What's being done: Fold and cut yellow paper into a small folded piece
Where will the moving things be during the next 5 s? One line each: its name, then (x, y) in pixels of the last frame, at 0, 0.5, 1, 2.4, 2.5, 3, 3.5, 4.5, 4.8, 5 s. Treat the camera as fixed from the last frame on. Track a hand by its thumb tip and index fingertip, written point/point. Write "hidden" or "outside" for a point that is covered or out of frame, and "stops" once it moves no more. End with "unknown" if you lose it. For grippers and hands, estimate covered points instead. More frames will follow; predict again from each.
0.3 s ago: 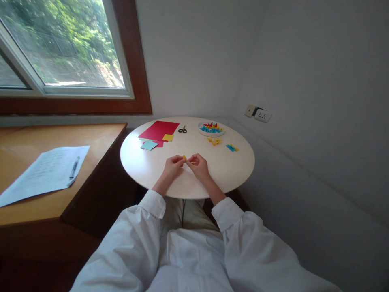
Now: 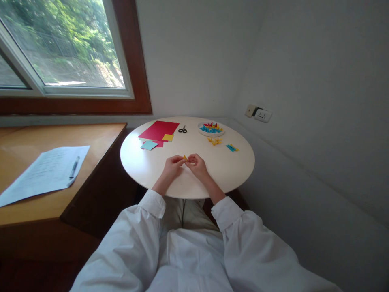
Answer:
yellow paper crane: (185, 158) (184, 161) (186, 163) (182, 161) (182, 161) (185, 158) (185, 156) (188, 137) stops
left hand: (187, 161)/(186, 161) (186, 160)/(185, 161) (186, 160)/(185, 163) (185, 160)/(182, 163) (186, 159)/(183, 163) (186, 161)/(186, 161) (187, 158)/(187, 158) (188, 138)/(187, 141) stops
right hand: (185, 162)/(188, 160) (183, 165)/(183, 167) (182, 165)/(184, 169) (182, 165)/(182, 165) (183, 164)/(183, 165) (188, 158)/(187, 164) (187, 158)/(188, 155) (190, 138)/(188, 135) (189, 138)/(190, 136) (190, 139)/(192, 137)

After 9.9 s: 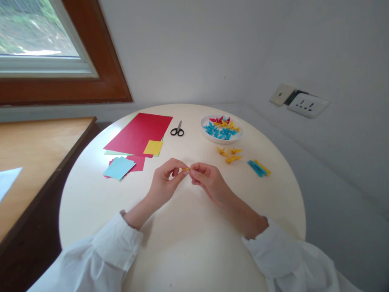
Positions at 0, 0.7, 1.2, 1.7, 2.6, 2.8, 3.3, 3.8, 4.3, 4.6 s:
left hand: (188, 171)/(187, 173) (186, 167)/(185, 170) (188, 168)/(184, 167) (185, 165)/(178, 161) (188, 168)/(184, 164) (182, 161)/(185, 164) (187, 166)/(186, 169) (187, 167)/(187, 171) (186, 166)/(185, 173) (183, 165)/(183, 172)
right hand: (188, 172)/(191, 175) (189, 170)/(190, 172) (189, 170)/(191, 173) (189, 172)/(191, 174) (186, 176)/(186, 184) (188, 175)/(187, 181) (188, 175)/(185, 179) (188, 176)/(186, 181) (187, 177)/(184, 180) (187, 176)/(185, 169)

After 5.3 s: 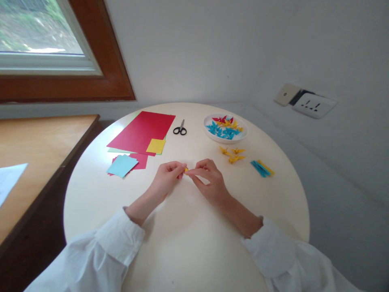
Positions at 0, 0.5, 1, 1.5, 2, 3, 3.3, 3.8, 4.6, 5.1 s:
yellow paper crane: (186, 170) (186, 170) (187, 169) (185, 168) (183, 168) (184, 167) (188, 165) (192, 165) stops
left hand: (187, 164)/(183, 176) (186, 163)/(183, 173) (186, 162)/(183, 173) (183, 159)/(180, 168) (180, 158)/(178, 167) (180, 158)/(178, 165) (180, 155)/(182, 160) (186, 165)/(185, 168) (188, 165)/(188, 168) (189, 166)/(189, 169)
right hand: (192, 173)/(185, 175) (192, 175)/(187, 177) (191, 173)/(189, 174) (190, 174)/(193, 174) (188, 176)/(192, 175) (190, 174)/(194, 175) (194, 170)/(196, 169) (199, 164)/(201, 162) (198, 165)/(197, 165) (198, 164)/(197, 166)

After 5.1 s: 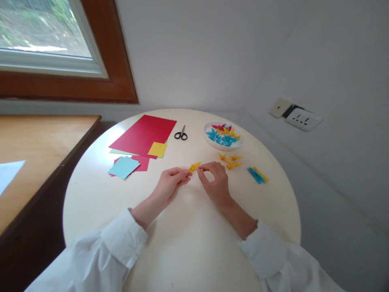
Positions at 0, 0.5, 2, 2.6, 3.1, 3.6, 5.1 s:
yellow paper crane: (194, 167) (201, 162) (224, 162) stops
yellow paper crane: (230, 166) (230, 166) (230, 166) (230, 166) (230, 166) (230, 166) (236, 137)
left hand: (190, 170)/(190, 174) (192, 170)/(192, 174) (183, 167)/(168, 175) (169, 198)/(174, 182) (172, 206)/(180, 185) (178, 195)/(177, 184) (181, 158)/(175, 167)
right hand: (199, 169)/(198, 170) (207, 163)/(205, 166) (241, 151)/(246, 165) (203, 198)/(198, 182) (199, 207)/(193, 183) (200, 201)/(195, 184) (241, 136)/(239, 139)

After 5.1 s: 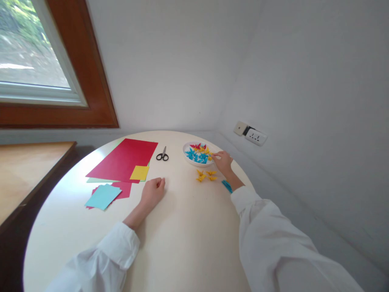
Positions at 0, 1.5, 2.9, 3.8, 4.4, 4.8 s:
yellow paper crane: (200, 173) (200, 173) (200, 173) (200, 173) (200, 172) (199, 151)
yellow paper crane: (211, 173) (211, 173) (211, 173) (195, 146) (197, 149) hidden
yellow paper crane: (212, 178) (213, 174) (206, 152) hidden hidden hidden
right hand: (214, 154)/(213, 156) (212, 172)/(216, 178) (213, 167)/(214, 167) (196, 140)/(193, 141) (202, 171)/(201, 173) (201, 154)/(200, 157)

